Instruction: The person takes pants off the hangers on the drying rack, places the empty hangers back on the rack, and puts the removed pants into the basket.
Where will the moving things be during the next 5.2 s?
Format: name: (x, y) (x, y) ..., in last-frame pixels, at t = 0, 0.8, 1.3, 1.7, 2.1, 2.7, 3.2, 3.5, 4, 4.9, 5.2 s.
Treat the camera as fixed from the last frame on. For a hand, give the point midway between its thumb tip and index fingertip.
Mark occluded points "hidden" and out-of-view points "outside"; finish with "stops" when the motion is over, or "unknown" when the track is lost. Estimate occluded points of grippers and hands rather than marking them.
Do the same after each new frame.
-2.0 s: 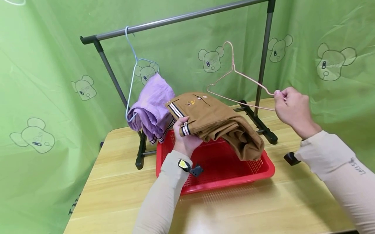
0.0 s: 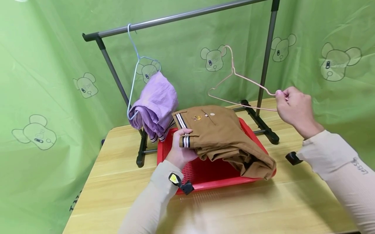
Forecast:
brown pants: (221, 136) (220, 141) (218, 143) (217, 143) (216, 145) (211, 147) (210, 148) (210, 149) (210, 150) (213, 150) (214, 150)
left hand: (206, 129) (201, 137) (199, 139) (198, 142) (196, 143) (193, 150) (189, 148) (185, 144) (178, 140) (225, 142) (230, 143)

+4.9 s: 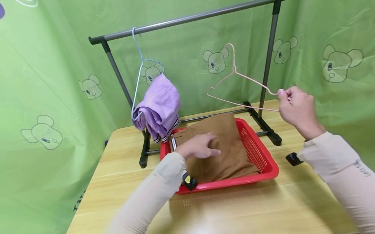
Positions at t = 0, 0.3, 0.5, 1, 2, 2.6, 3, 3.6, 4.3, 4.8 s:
pink wire hanger: (240, 86) (238, 86) (238, 85) (235, 82) (234, 68) (235, 58) (234, 53) (234, 50) (233, 57) (234, 57)
left hand: (227, 142) (232, 143) (233, 145) (232, 146) (230, 152) (230, 153) unknown
right hand: (289, 94) (287, 94) (286, 94) (284, 91) (284, 80) (286, 71) (286, 66) (282, 62) (280, 67) (278, 69)

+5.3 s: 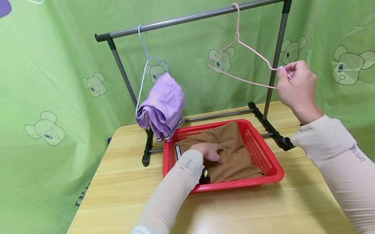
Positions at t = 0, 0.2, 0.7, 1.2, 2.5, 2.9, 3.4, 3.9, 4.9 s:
left hand: (234, 154) (234, 154) (234, 154) (232, 148) (171, 97) (146, 94) (147, 98) (150, 102) (153, 96)
right hand: (287, 70) (289, 70) (294, 75) (301, 82) (282, 128) (276, 135) (272, 140) stops

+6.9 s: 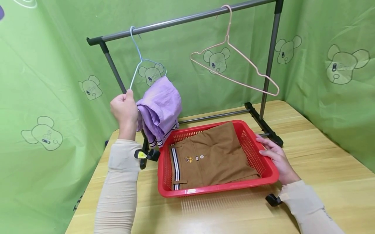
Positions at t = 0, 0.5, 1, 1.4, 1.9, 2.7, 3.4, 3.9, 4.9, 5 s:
light blue wire hanger: (144, 75) (145, 72) (145, 71) (143, 70) (141, 68) (144, 67) (143, 74) (146, 77) (150, 77) (151, 77)
purple pants: (159, 110) (160, 110) (160, 109) (158, 109) (156, 109) (160, 111) (159, 117) (160, 119) (163, 120) (163, 119)
left hand: (143, 95) (141, 93) (139, 91) (136, 91) (132, 89) (129, 92) (126, 99) (129, 103) (134, 103) (134, 103)
right hand: (265, 143) (265, 142) (265, 143) (265, 143) (266, 142) (266, 142) (266, 140) (270, 129) (223, 123) (219, 124)

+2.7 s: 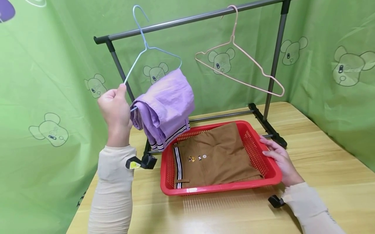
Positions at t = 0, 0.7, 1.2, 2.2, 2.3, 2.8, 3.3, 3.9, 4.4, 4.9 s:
light blue wire hanger: (150, 66) (150, 73) (152, 76) (157, 76) (157, 76) (158, 75) stops
purple pants: (165, 110) (164, 116) (165, 118) (168, 118) (168, 118) (169, 118) (171, 118) stops
left hand: (135, 91) (132, 98) (134, 101) (139, 101) (140, 101) (141, 100) (143, 98) stops
right hand: (270, 143) (270, 141) (274, 129) (227, 123) (223, 124) (206, 132) (198, 136) (193, 125) (195, 126) (195, 120)

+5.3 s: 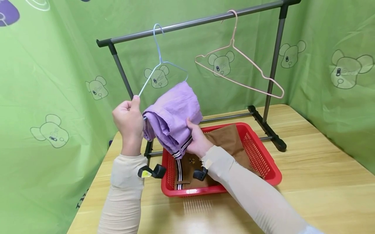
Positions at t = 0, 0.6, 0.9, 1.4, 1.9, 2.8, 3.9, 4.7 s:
light blue wire hanger: (162, 79) (160, 80) (160, 81) (161, 86) (164, 89) (168, 90) (169, 92) (164, 92)
purple pants: (173, 119) (175, 117) (176, 115) (180, 116) (182, 116) (185, 115) (188, 107) (187, 105)
left hand: (148, 103) (147, 105) (147, 106) (148, 110) (151, 112) (156, 116) (158, 118) (153, 118)
right hand: (191, 120) (193, 119) (196, 116) (199, 112) (202, 109) (203, 106) (207, 99) (211, 100)

